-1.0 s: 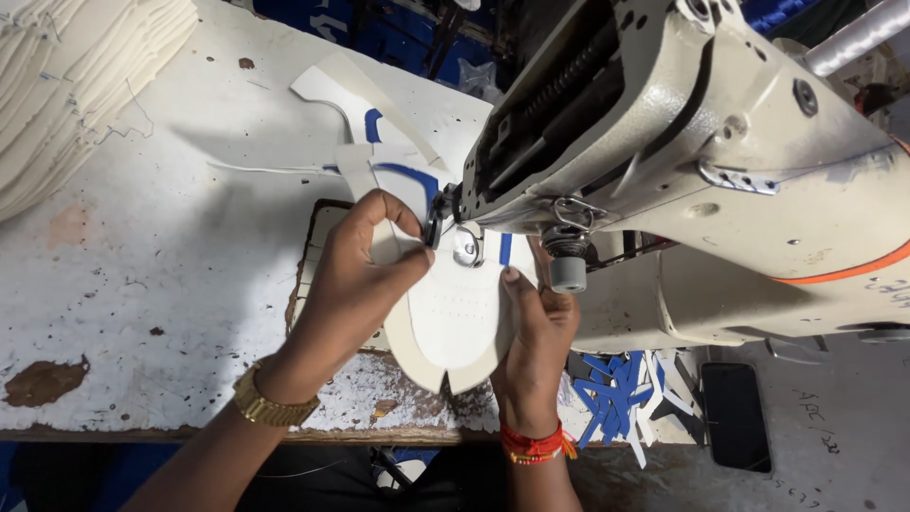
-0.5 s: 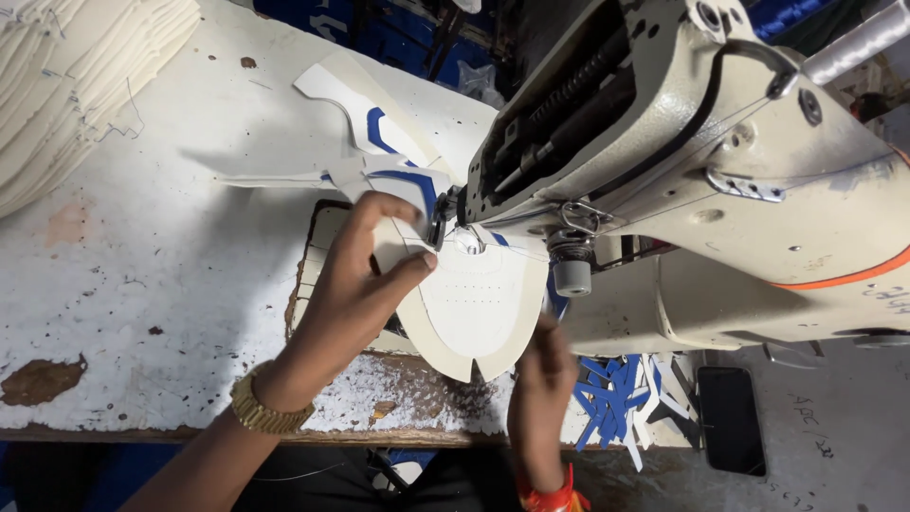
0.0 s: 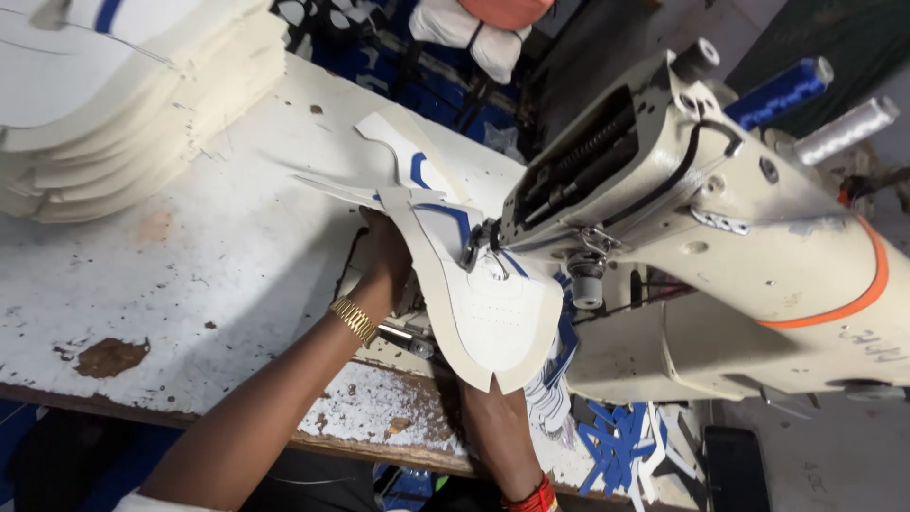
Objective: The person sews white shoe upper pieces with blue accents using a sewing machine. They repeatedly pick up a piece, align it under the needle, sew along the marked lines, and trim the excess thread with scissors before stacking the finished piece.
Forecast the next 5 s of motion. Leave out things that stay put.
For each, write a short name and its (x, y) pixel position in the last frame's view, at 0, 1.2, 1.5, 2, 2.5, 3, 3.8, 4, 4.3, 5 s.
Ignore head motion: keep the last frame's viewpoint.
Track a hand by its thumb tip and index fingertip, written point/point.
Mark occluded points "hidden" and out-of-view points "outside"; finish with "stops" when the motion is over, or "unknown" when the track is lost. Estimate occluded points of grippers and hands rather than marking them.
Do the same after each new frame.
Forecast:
white shoe upper with blue accents: (476, 284) (492, 273) (492, 273) (498, 283) (430, 276) (450, 288) (457, 290) (459, 282) (453, 266) (450, 271)
white shoe upper with blue accents: (402, 174) (322, 147) (385, 131) stops
black metal scissors: (409, 340) (398, 345) (419, 361) (457, 352) stops
left hand: (401, 220)/(399, 204) (365, 233)/(339, 176) (349, 215)/(330, 179) (476, 242)/(482, 235) (452, 256)/(455, 244) (453, 290)/(448, 245) (443, 309)/(441, 259) (445, 296)/(443, 249) (450, 266)/(448, 221) (457, 233)/(475, 219)
right hand: (472, 382)/(465, 350) (392, 384)/(407, 331) (424, 423)/(438, 369) (478, 377)/(501, 327) (472, 332)/(484, 277) (478, 301)/(493, 254) (494, 323)/(478, 292) (494, 314)/(480, 279) (477, 306)/(487, 255) (505, 328)/(494, 254)

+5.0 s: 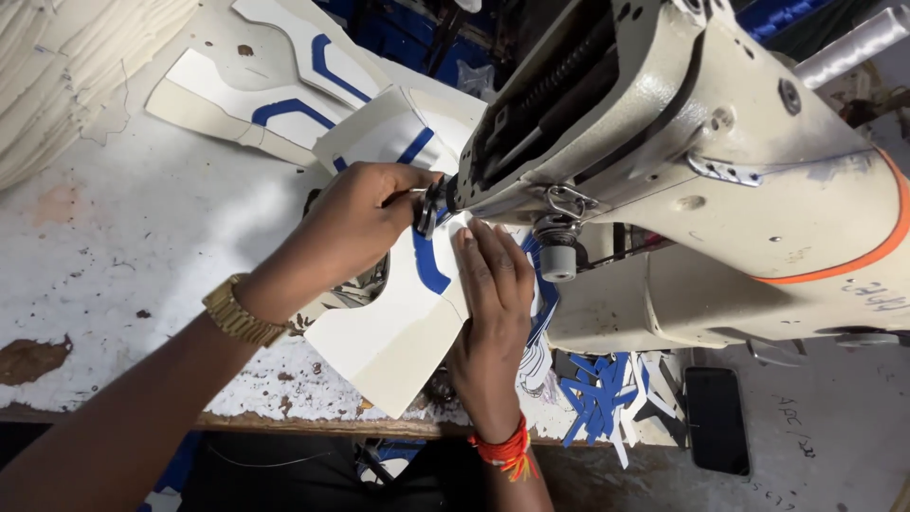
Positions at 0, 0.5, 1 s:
white shoe upper with blue accents: (419, 245) (413, 233) (409, 222)
left hand: (416, 206)/(438, 187) (397, 269)/(381, 206) (405, 227)/(406, 189)
right hand: (480, 308)/(460, 229) (471, 311)/(444, 238) (463, 294)/(447, 230)

